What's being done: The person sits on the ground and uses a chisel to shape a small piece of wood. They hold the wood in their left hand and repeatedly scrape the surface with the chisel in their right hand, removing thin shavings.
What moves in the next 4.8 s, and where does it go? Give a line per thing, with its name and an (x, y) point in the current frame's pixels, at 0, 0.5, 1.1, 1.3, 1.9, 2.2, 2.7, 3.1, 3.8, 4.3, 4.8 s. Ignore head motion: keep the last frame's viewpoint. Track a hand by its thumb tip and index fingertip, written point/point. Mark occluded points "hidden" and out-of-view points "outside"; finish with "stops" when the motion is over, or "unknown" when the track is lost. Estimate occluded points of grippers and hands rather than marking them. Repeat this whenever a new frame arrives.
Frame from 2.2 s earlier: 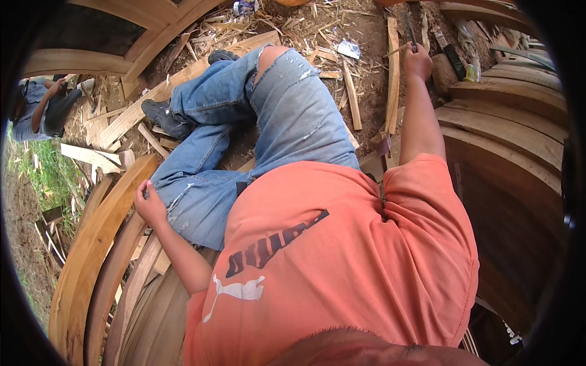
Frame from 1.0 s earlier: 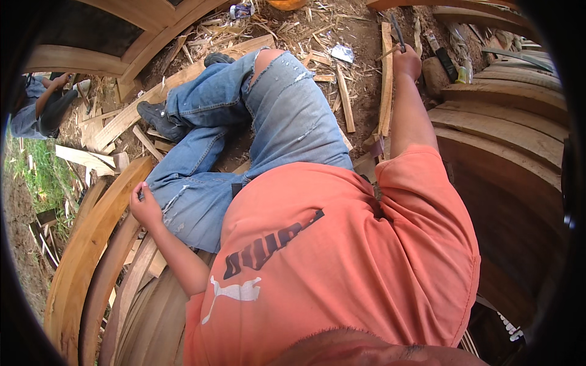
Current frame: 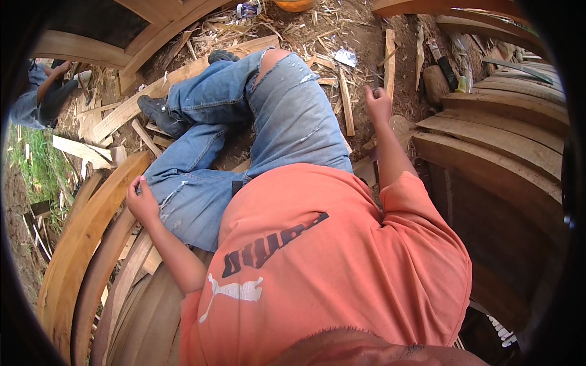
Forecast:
knife with dark handle: (375, 84) (389, 66) (361, 74) (377, 78) (310, 21) (321, 20) (317, 14) (314, 16) (313, 25) (312, 29) (230, 46)
small pale wooden stick: hidden hidden hidden hidden (153, 142) (153, 142) (155, 139) (156, 131) (98, 148) (69, 134) (115, 118)
left hand: (142, 179)/(140, 180) (142, 177)/(141, 179) (143, 178)/(142, 178) (140, 171)/(137, 169) (181, 141)/(183, 140) (197, 131)/(192, 129) (199, 131)/(195, 129) (187, 129)/(188, 130) (106, 167)/(113, 159) (84, 167)/(95, 145) (160, 128)/(171, 116)
right hand: (365, 88)/(371, 97) (375, 81)/(372, 78) (366, 95)/(364, 90) (377, 92)/(374, 92) (324, 36)/(325, 36) (328, 37)/(333, 39) (326, 32)/(332, 35) (323, 34)/(330, 36) (320, 41)/(322, 43) (323, 46)/(324, 47) (253, 63)/(261, 62)

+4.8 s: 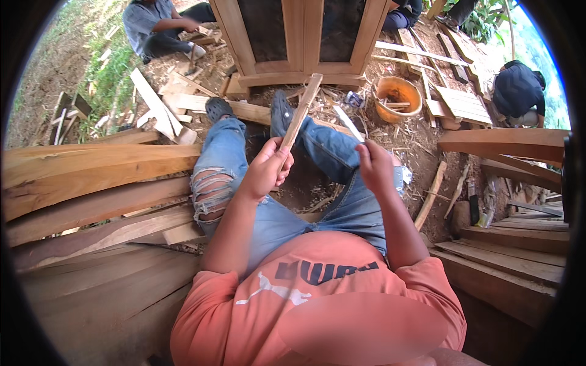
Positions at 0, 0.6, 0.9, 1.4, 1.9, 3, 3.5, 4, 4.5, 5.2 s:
knife with dark handle: (352, 126) (310, 124) (311, 130) (338, 145) (421, 164) hidden hidden hidden hidden hidden
small pale wooden stick: (299, 117) (287, 125) (300, 133) (343, 159) (299, 144) (240, 121) (229, 123) (230, 129) (216, 118) (211, 134)
left hand: (286, 146)/(293, 144) (289, 158)/(298, 156) (294, 163)/(303, 161) (311, 180)/(316, 176) (285, 165)/(293, 161) (235, 140)/(243, 135) (241, 136)/(249, 133) (243, 137)/(251, 132) (234, 138)/(243, 133) (243, 160)/(241, 154)
right hand: (361, 147)/(363, 149) (324, 132)/(341, 140) (326, 137)/(346, 145) (349, 158)/(365, 165) (417, 173)/(415, 179) (428, 170)/(429, 170) (446, 233)/(433, 224) (448, 240)/(424, 232) (345, 133)/(344, 139) (288, 158)/(289, 151)

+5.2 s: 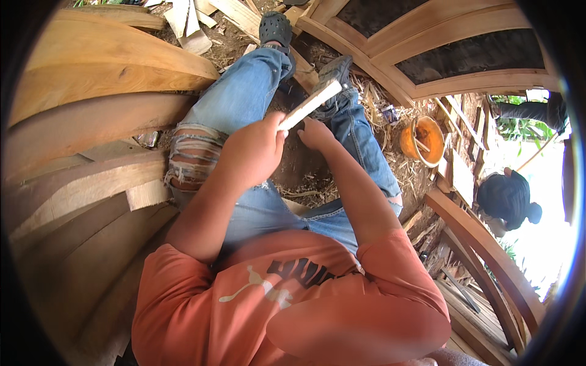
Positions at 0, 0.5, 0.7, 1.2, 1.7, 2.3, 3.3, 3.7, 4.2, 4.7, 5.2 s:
small pale wooden stick: (308, 106) (307, 123) (309, 124) (307, 128) (326, 111) (322, 95) (328, 123) (327, 122) (328, 123) stops
blue-handled chisel: (286, 88) (286, 88) (284, 89) (286, 110) (347, 155) (398, 218) (350, 151) (339, 142) (336, 135) (344, 135) (342, 141)
left hand: (283, 133)/(279, 120) (282, 148)/(280, 138) (284, 149)/(282, 138) (283, 151)/(282, 140) (302, 131)/(299, 122) (299, 117)/(296, 106) (323, 136)/(323, 137) (322, 135)/(322, 138) (323, 136)/(321, 135) stops
right hand: (300, 132)/(303, 123) (292, 101)/(295, 96) (293, 99)/(294, 98) (285, 125)/(291, 126) (337, 157)/(330, 158) (378, 177)/(365, 168) (347, 150)/(344, 146) (337, 147)/(337, 139) (331, 144)/(333, 136) (332, 141)/(332, 140) (341, 147)/(340, 140)

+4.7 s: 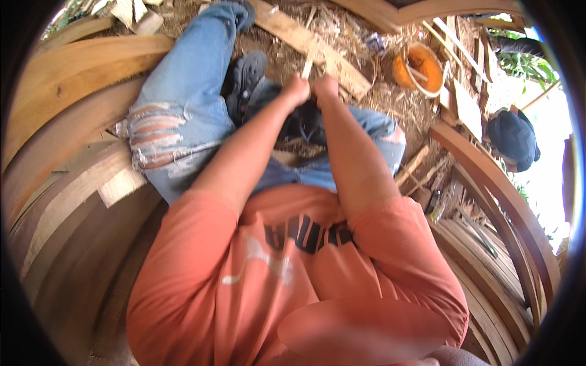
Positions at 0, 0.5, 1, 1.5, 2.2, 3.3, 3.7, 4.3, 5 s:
knife with dark handle: hidden hidden hidden hidden hidden hidden hidden (375, 156) (389, 146)
small pale wooden stick: (308, 64) (308, 64) (307, 63) (307, 64) (306, 62) (302, 58) (291, 62) (285, 73) (319, 140)
blue-handled chisel: (323, 71) (318, 77) (314, 71) (321, 69) (319, 74) (332, 72) (361, 68) stops
left hand: (305, 79)/(303, 79) (305, 78)/(301, 77) (304, 77)/(302, 76) (306, 80)/(303, 80) (302, 77)/(300, 77) (298, 76)/(298, 78) (286, 72)/(288, 76) (272, 92)/(273, 88) (297, 173)/(303, 150)
right hand: (313, 80)/(314, 79) (321, 84)/(320, 77) (312, 81)/(315, 73) (314, 79)/(315, 73) (318, 80)/(316, 73) (337, 72)/(347, 67) (412, 119)/(411, 115) (372, 167)/(370, 166) (382, 155)/(380, 155)

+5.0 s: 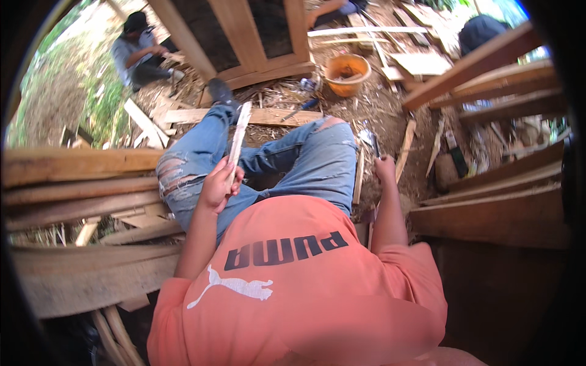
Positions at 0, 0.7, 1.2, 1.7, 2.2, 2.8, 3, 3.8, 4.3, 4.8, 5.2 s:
knife with dark handle: (376, 146) (288, 134) (255, 107) (295, 56) (253, 107) (250, 122) (254, 109) (266, 107) (248, 133) (248, 135) (273, 97)
small pale wooden stick: (238, 142) (261, 134) (248, 116) (242, 116) (242, 111) (244, 115) (245, 117) (248, 120) stops
left hand: (231, 163)/(240, 155) (249, 153)/(261, 149) (238, 141)/(254, 136) (229, 143)/(245, 136) (234, 136)/(248, 131) (235, 144)/(248, 139) (236, 146)/(248, 142) (239, 145)/(251, 139) (237, 144)/(247, 140) (241, 148)/(249, 145) (240, 148)/(247, 140)
right hand: (376, 158)/(376, 159) (299, 146)/(311, 148) (259, 113)/(283, 115) (298, 64)/(316, 75) (258, 111)/(280, 110) (255, 127)/(277, 127) (257, 120)/(280, 120) (271, 110)/(292, 110) (256, 135)/(276, 133) (253, 138)/(275, 135) (277, 101)/(300, 102)

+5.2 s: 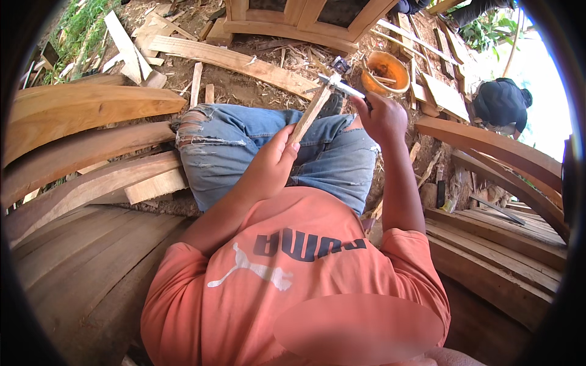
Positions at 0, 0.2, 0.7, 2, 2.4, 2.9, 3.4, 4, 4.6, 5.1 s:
knife with dark handle: (344, 88) (320, 103) (414, 68) (298, 118) (303, 113) (367, 70) (314, 107) (312, 108) (421, 59) (298, 118)
small pale wooden stick: (313, 111) (311, 106) (307, 115) (309, 98) (308, 100) (307, 101) (308, 104) (301, 99) (306, 114) (306, 100)
left hand: (296, 142)/(299, 130) (293, 135)/(301, 124) (288, 148)/(294, 137) (297, 133)/(303, 125) (298, 138)/(304, 129) (294, 142)/(299, 125) (295, 143)/(290, 120) (286, 139)/(285, 123) (284, 155)/(282, 134) (290, 139)/(294, 128)
right hand: (352, 98)/(371, 110) (328, 117)/(349, 126) (414, 79)/(413, 93) (310, 130)/(332, 136) (313, 123)/(335, 131) (378, 89)/(381, 100) (325, 115)/(351, 125) (321, 122)/(345, 131) (425, 70)/(421, 90) (307, 132)/(333, 139)

